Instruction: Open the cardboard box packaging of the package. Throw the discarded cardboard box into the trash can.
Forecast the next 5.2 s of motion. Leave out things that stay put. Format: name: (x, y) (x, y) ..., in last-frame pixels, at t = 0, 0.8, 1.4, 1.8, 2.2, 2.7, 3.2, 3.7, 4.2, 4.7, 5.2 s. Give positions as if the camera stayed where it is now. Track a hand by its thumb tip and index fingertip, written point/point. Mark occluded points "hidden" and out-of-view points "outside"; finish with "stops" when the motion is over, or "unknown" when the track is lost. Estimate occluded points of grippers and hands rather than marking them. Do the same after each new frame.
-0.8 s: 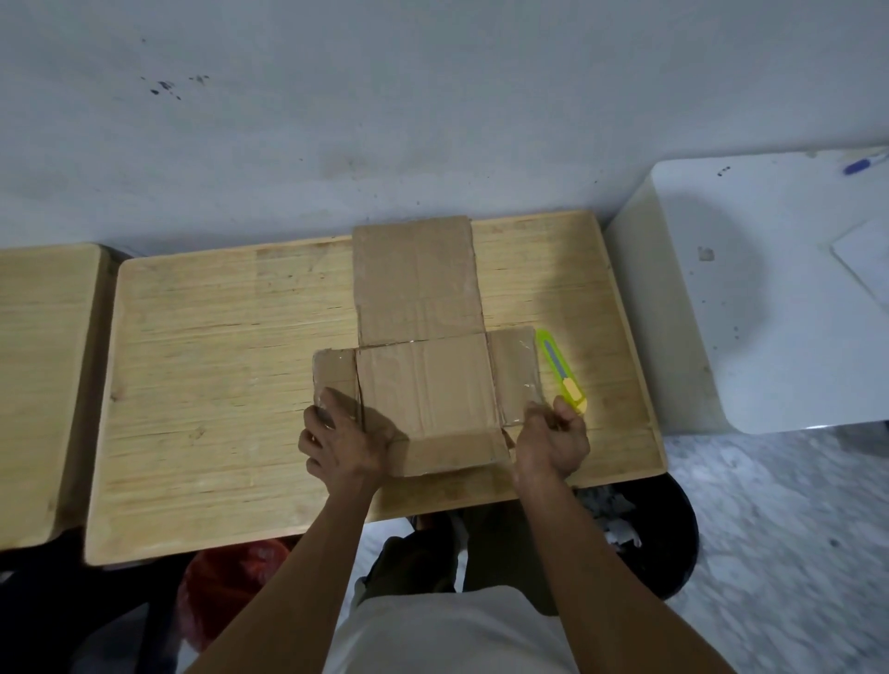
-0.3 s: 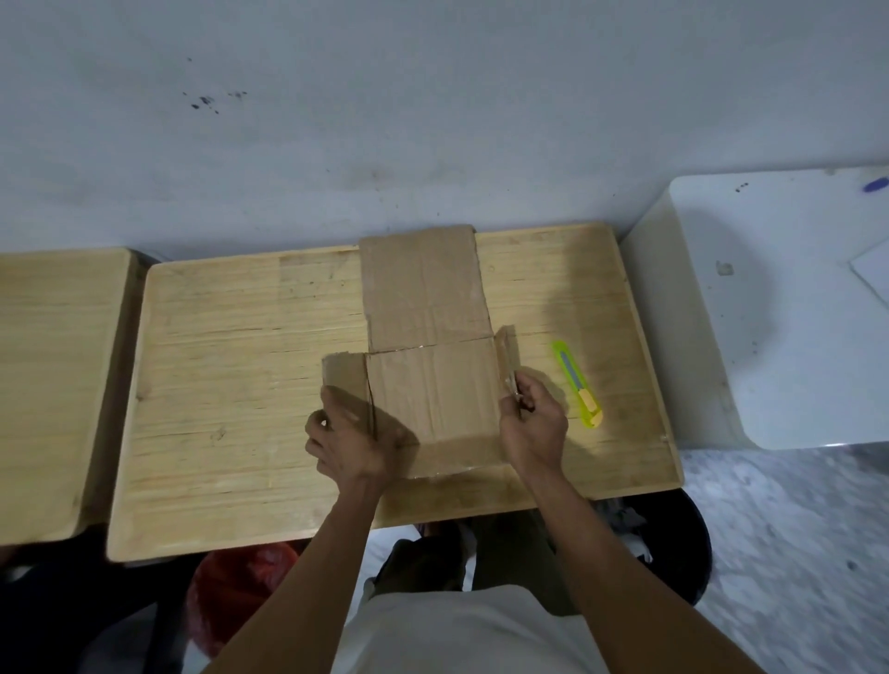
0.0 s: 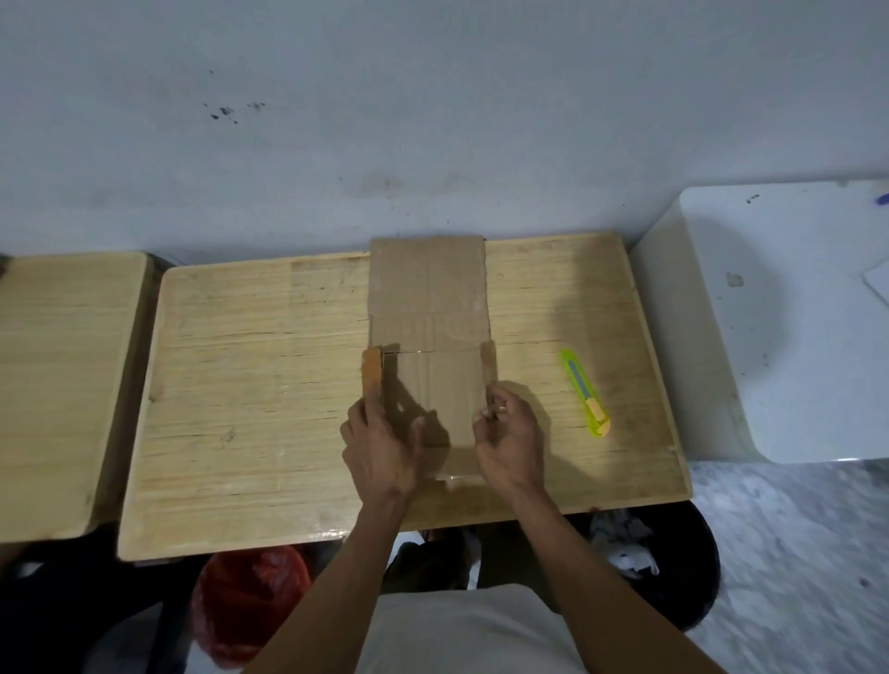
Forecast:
flattened brown cardboard box: (431, 378) (432, 391) (432, 387) (431, 386) (431, 383) (432, 380) (437, 387) (440, 416) (439, 432) stops
left hand: (418, 417)/(371, 381) (401, 417)/(389, 389) (403, 406)/(385, 384) (395, 383)/(384, 370) (390, 385)/(382, 366) (397, 386)/(389, 341) (319, 338)/(368, 358) (349, 344)/(392, 367) (394, 377)/(394, 390) (393, 394)/(380, 380) (405, 405)/(400, 382)
right hand: (475, 415)/(488, 390) (480, 402)/(472, 386) (471, 399)/(472, 387) (473, 378)/(474, 374) (469, 376)/(496, 328) (467, 369)/(477, 324) (540, 314)/(494, 333) (514, 344)/(483, 358) (486, 363)/(471, 374) (482, 374)/(479, 373) (466, 397)/(475, 371)

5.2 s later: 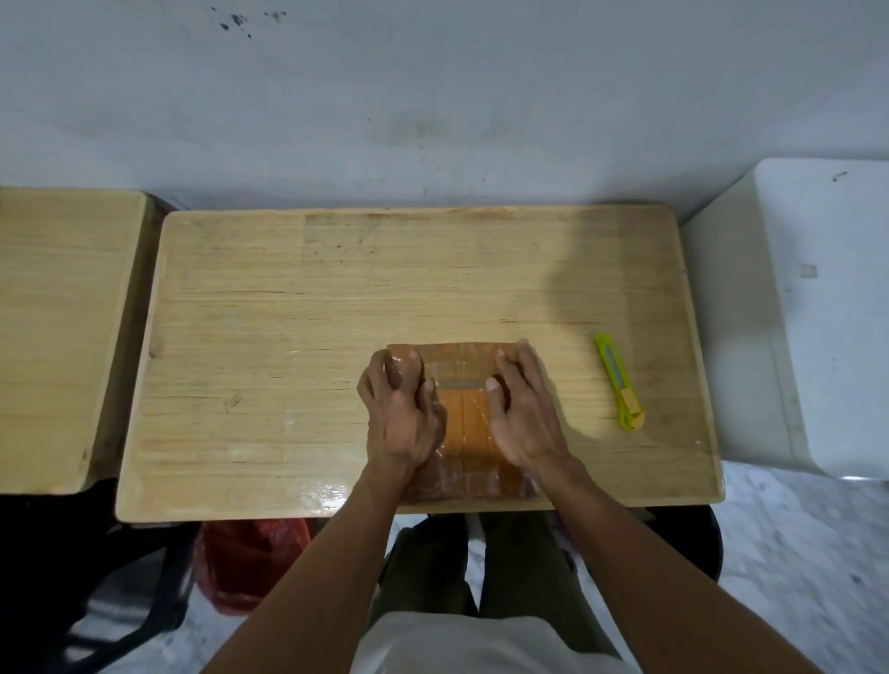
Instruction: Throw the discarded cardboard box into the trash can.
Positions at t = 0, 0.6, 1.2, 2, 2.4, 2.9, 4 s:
flattened brown cardboard box: (461, 420) (456, 401) (461, 381) (462, 381) (466, 383) (527, 445) (726, 640)
left hand: (425, 382)/(421, 357) (434, 384)/(417, 342) (442, 371)/(416, 329) (444, 364)/(423, 323) (445, 365)/(425, 327) (517, 415)/(494, 357) (733, 628)/(718, 581)
right hand: (493, 379)/(503, 350) (480, 381)/(505, 340) (477, 368)/(508, 324) (477, 363)/(506, 327) (488, 372)/(521, 341) (562, 425)/(607, 389) (766, 654)/(790, 646)

